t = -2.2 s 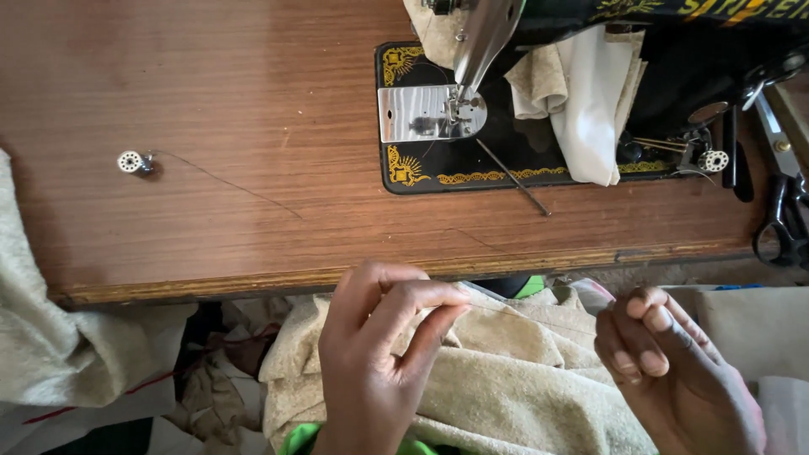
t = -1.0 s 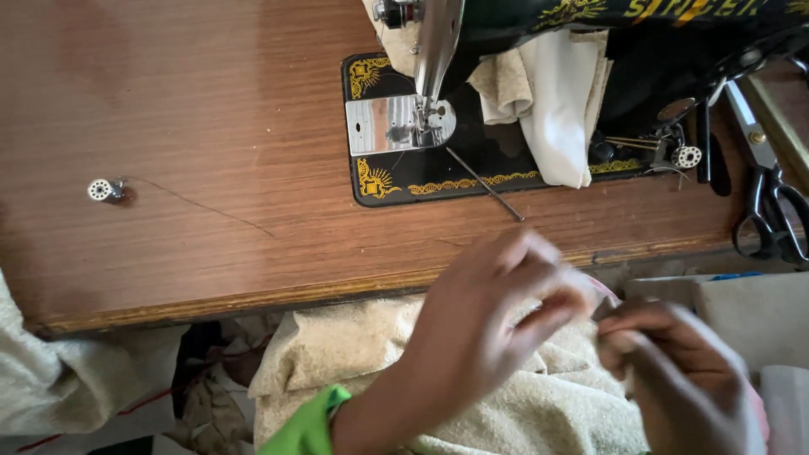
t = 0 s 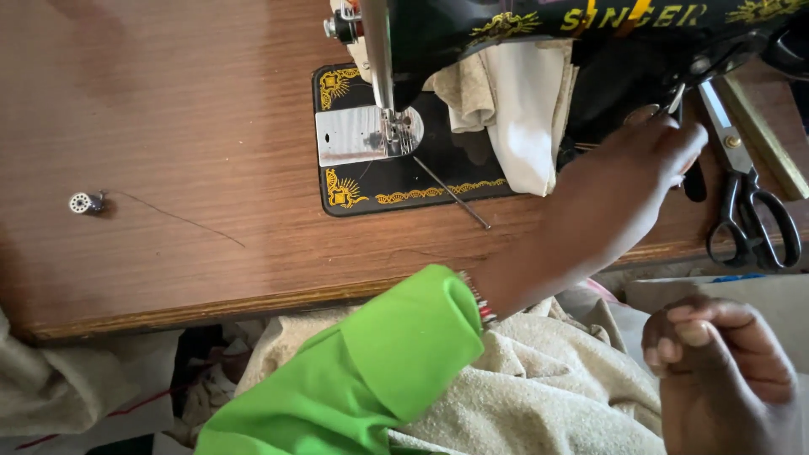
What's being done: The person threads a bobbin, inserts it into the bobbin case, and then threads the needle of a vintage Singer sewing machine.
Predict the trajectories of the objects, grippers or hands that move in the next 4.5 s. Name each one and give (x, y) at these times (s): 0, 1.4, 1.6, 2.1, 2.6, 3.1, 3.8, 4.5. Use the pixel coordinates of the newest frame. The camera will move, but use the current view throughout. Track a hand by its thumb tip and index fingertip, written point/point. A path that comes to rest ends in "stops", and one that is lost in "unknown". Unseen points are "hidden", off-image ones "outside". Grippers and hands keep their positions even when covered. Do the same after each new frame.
metal bobbin: hidden (599, 304) (603, 318) (590, 326) (596, 351) (582, 318) (551, 282) (578, 327)
left hand: (655, 175)/(686, 144) (584, 312)/(581, 301) (586, 317)/(588, 310) (567, 314)/(568, 318) (574, 333)/(576, 313) (569, 317)/(568, 320) (538, 279)/(540, 281) (566, 321)/(566, 322)
right hand: (693, 330)/(687, 323) (611, 321)/(613, 312) (591, 329)/(594, 345) (583, 321)/(576, 330) (583, 303)/(584, 297) (584, 296)/(587, 291) (567, 308)/(566, 304) (555, 308)/(542, 299)

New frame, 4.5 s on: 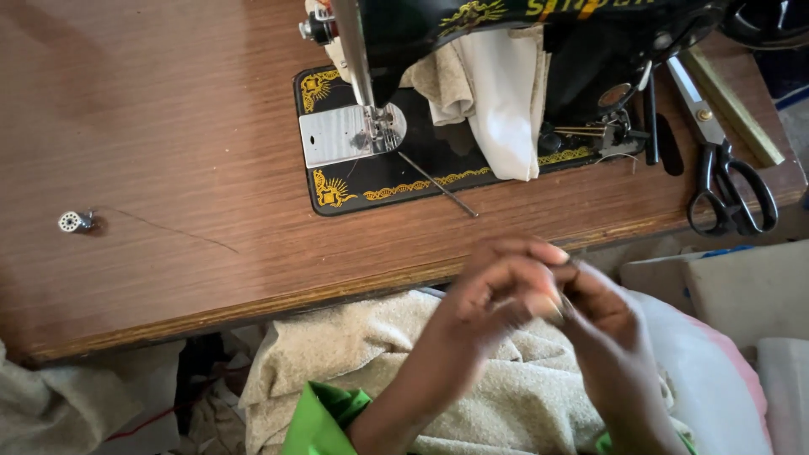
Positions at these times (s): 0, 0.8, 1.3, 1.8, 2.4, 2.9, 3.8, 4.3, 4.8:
metal bobbin: (559, 307) (530, 285) (528, 283) (531, 290) (534, 285) (547, 295) (513, 282) (504, 298) (457, 280)
left hand: (548, 303)/(549, 305) (524, 279)/(522, 274) (519, 275)/(519, 278) (527, 282)/(526, 286) (525, 285)/(527, 286) (536, 296)/(537, 296) (503, 280)/(504, 281) (489, 295)/(490, 300) (441, 280)/(444, 283)
right hand: (542, 294)/(530, 286) (551, 308)/(546, 302) (547, 302)/(542, 299) (554, 298)/(550, 289) (551, 281)/(549, 279) (547, 278)/(544, 278) (528, 308)/(517, 295) (527, 235)/(503, 221) (459, 197)/(469, 196)

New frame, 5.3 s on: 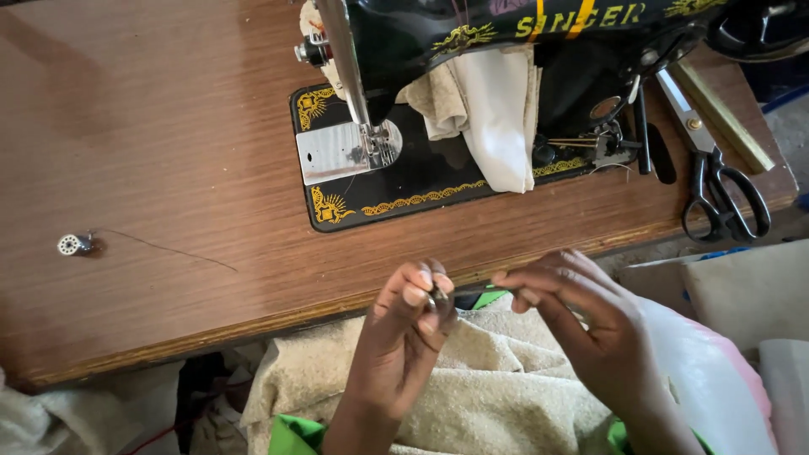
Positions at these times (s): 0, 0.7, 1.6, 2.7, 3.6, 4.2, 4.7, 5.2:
metal bobbin: (439, 298) (471, 305) (722, 109) (747, 81) (755, 76) stops
thin metal rod: (478, 287) (513, 301) (724, 92) (741, 62) (749, 60) stops
left hand: (419, 292)/(421, 290) (455, 295)/(458, 294) (710, 192)/(692, 195) (686, 182)/(702, 198) (683, 184)/(703, 207) (681, 187)/(703, 209) stops
right hand: (530, 290)/(499, 278) (547, 299)/(515, 286) (741, 112)/(719, 120) (763, 101)/(754, 108) (779, 89)/(760, 102) (777, 93)/(758, 102) (786, 88)/(762, 98) (780, 83)/(757, 95)

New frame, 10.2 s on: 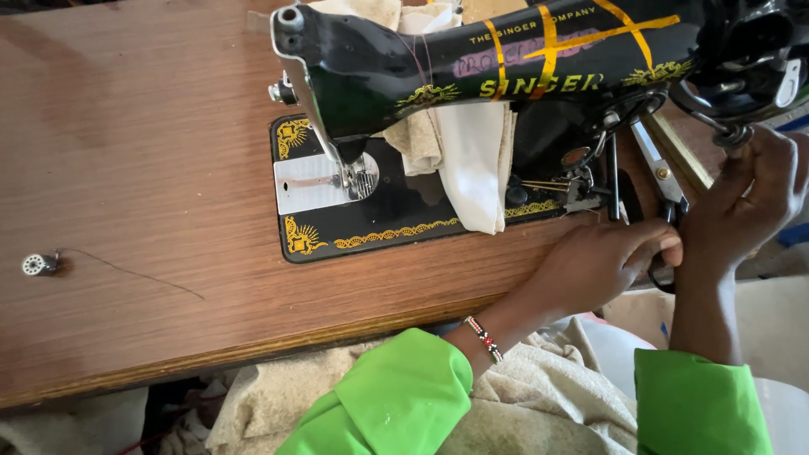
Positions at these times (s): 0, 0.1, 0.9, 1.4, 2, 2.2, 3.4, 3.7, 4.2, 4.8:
metal bobbin: (732, 134) (745, 135) (784, 145) (443, 393) (360, 431) (379, 418) (453, 364) (629, 268) (734, 138) (737, 140)
thin metal rod: (714, 124) (727, 123) (764, 127) (414, 411) (331, 447) (349, 429) (428, 367) (543, 272) (716, 129) (718, 133)
left hand: (652, 246)/(667, 257) (652, 243)/(669, 258) (660, 262)/(682, 287) (440, 414)/(449, 351) outside/(336, 413) outside/(350, 401) (446, 443)/(441, 352) (566, 372)/(565, 379) (677, 222)/(673, 234) (675, 241)/(676, 274)
right hand: (753, 154)/(734, 155) (763, 160)/(745, 163) (793, 166)/(766, 171) (467, 382)/(446, 372) (380, 424)/(365, 404) (398, 416)/(383, 396) (477, 370)/(454, 349) (664, 289)/(634, 294) (759, 146)/(741, 159) (757, 157)/(739, 157)

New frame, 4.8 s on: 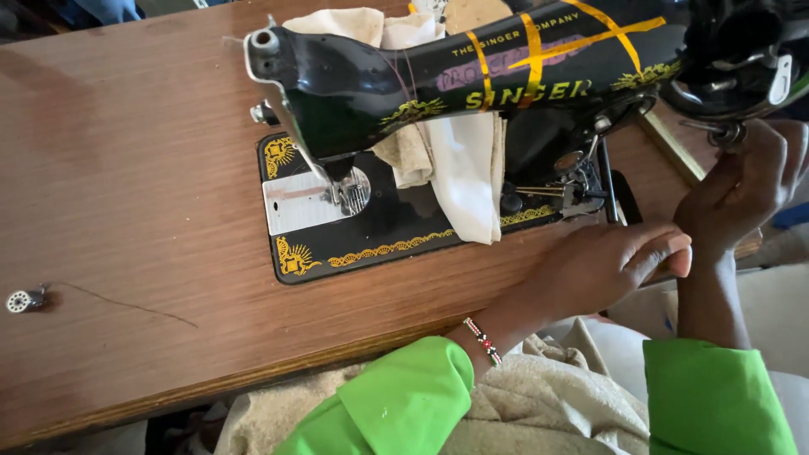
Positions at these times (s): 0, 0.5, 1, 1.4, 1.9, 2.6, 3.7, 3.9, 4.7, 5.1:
left hand: (668, 239)/(672, 273) (666, 239)/(670, 273) (663, 244)/(664, 273) (664, 242)/(661, 274) (661, 243)/(663, 274) (675, 255)/(664, 280) (666, 249)/(673, 271) (661, 236)/(667, 266) (656, 237)/(667, 262) (663, 236)/(672, 266)
right hand: (746, 149)/(729, 149) (740, 154)/(726, 153) (745, 153)/(726, 152) (738, 155)/(726, 147) (738, 151)/(721, 151) (745, 160)/(723, 143) (735, 148)/(731, 159) (738, 159)/(745, 154) (741, 155)/(717, 143) (742, 147)/(726, 146)

